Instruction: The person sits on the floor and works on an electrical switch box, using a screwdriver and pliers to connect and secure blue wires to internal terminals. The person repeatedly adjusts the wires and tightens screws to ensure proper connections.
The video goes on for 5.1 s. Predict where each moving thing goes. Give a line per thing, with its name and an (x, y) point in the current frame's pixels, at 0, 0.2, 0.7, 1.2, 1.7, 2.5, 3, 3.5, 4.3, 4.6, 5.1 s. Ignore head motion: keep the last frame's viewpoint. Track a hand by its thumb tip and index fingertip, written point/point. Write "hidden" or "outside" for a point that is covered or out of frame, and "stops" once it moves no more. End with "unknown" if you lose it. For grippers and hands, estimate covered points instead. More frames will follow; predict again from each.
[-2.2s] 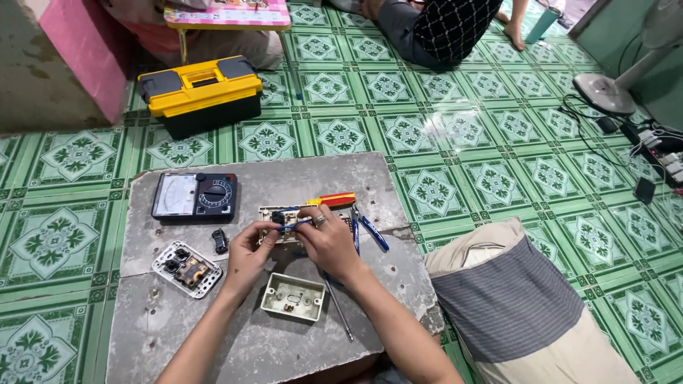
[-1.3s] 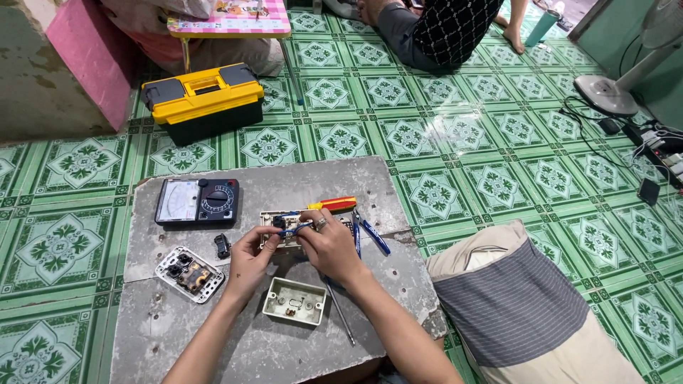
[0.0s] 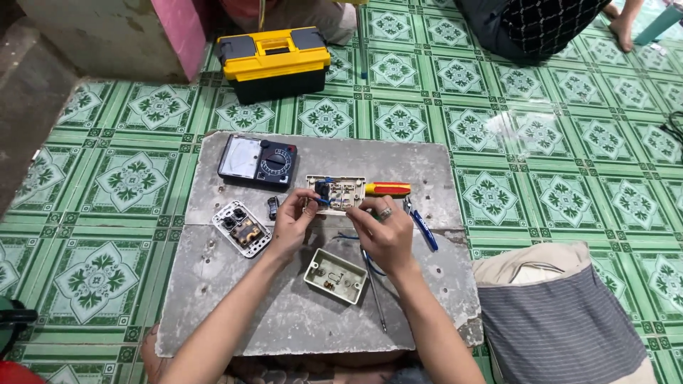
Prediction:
cream switch plate with blue wires: (336, 195) (337, 194) (336, 193) (342, 195) (340, 195) (342, 195) (342, 195) (341, 197) (349, 204) (343, 203) (339, 202)
left hand: (316, 200)/(319, 196) (318, 200)/(320, 198) (321, 202)/(321, 198) (325, 206)/(327, 203) (325, 205)/(325, 201) (325, 205)/(327, 203) (326, 206)/(328, 203) (324, 204)/(327, 202) (341, 216)/(341, 213) (340, 222)/(339, 207) (339, 222)/(337, 208)
right hand: (349, 210)/(349, 211) (349, 211)/(347, 210) (354, 214)/(348, 207) (349, 208)/(348, 208) (349, 209)/(351, 209) (347, 210)/(350, 211) (347, 210)/(349, 211) (353, 210)/(353, 212) (353, 215)/(345, 218) (362, 220)/(346, 216) (347, 217)/(336, 209)

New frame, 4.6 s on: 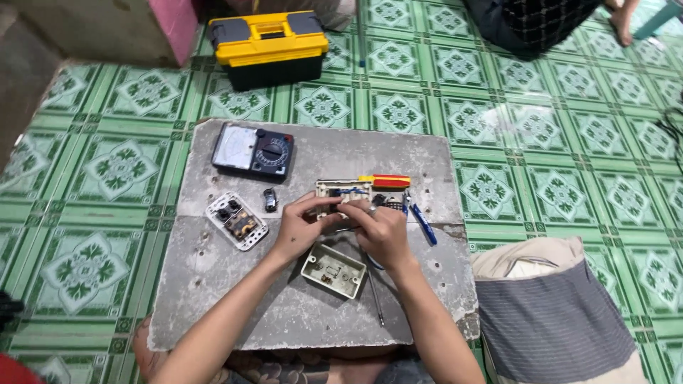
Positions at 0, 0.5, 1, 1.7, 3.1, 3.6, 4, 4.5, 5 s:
cream switch plate with blue wires: (343, 197) (339, 196) (340, 196) (332, 183) (338, 189) stops
left hand: (339, 216)/(339, 201) (338, 217)/(337, 202) (335, 215)/(336, 202) (315, 198)/(316, 187) (328, 203)/(332, 197) stops
right hand: (362, 215)/(346, 211) (347, 212)/(336, 204) (348, 210)/(340, 201) (351, 214)/(372, 191) (353, 201)/(352, 205) (353, 202)/(353, 206) (348, 204)/(354, 207) (349, 201)/(353, 204) (345, 202)/(349, 204)

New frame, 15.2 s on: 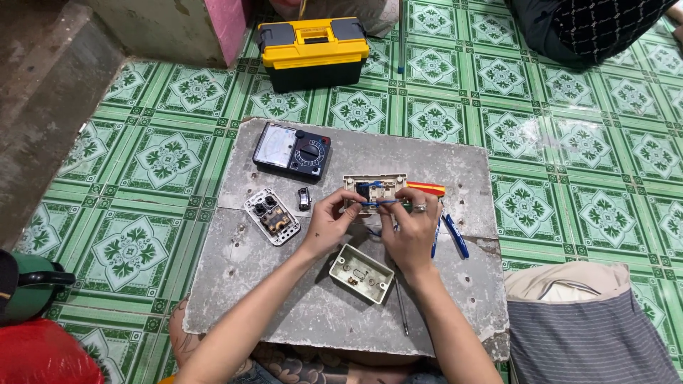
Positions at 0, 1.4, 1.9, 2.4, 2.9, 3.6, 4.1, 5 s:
cream switch plate with blue wires: (375, 193) (371, 192) (351, 179) (341, 174) (350, 193) (357, 213) stops
small black switch module: hidden hidden (412, 208) (412, 208) (412, 208) (411, 215) (399, 210) (423, 198)
left hand: (360, 204)/(364, 200) (362, 205)/(366, 196) (349, 196)/(322, 161) (341, 187)/(325, 167) (355, 207)/(340, 185) (350, 227)/(358, 196) (353, 231)/(355, 197) (354, 225)/(358, 193)
right hand: (379, 203)/(381, 205) (381, 206)/(389, 196) (375, 236)/(378, 229) (384, 222)/(385, 217) (407, 204)/(406, 200) (408, 226)/(408, 212) (396, 226)/(395, 197) (418, 210)/(423, 181)

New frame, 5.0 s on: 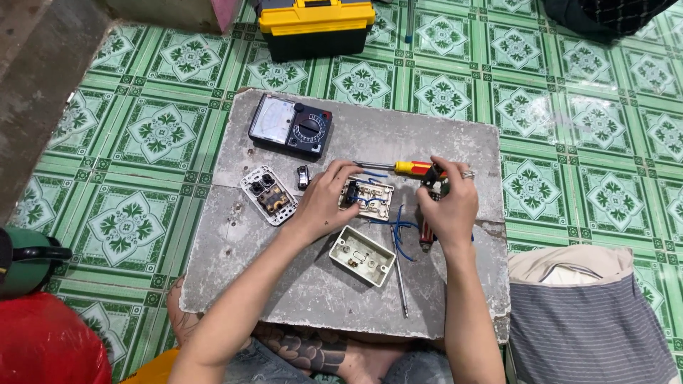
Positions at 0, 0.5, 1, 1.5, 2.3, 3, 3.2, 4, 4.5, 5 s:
cream switch plate with blue wires: (365, 198) (378, 205) (378, 205) (378, 205) (378, 205) (378, 205) (378, 205) (378, 205) (367, 197) (371, 180)
small black switch module: (432, 179) (439, 178) (434, 177) (408, 183) (398, 190) (397, 192) (396, 195) (397, 193) (419, 176) (425, 171)
small brass terminal: (352, 263) (364, 238) (376, 212) (389, 185) hidden hidden hidden hidden hidden hidden
left hand: (357, 206)/(362, 172) (358, 260)/(356, 249) (357, 274)/(354, 268) (386, 180)/(392, 175) (382, 184)/(386, 184) (388, 192)/(383, 182) (390, 196)/(388, 180) (389, 194)/(393, 187) (355, 216)/(358, 172) (366, 204)/(354, 143)
right hand: (426, 192)/(432, 161) (425, 193)/(436, 160) (418, 189)/(431, 159) (390, 189)/(416, 170) (387, 194)/(393, 184) (395, 198)/(397, 187) (390, 205)/(396, 191) (390, 205)/(393, 192) (444, 168)/(416, 169) (437, 168)/(425, 169)

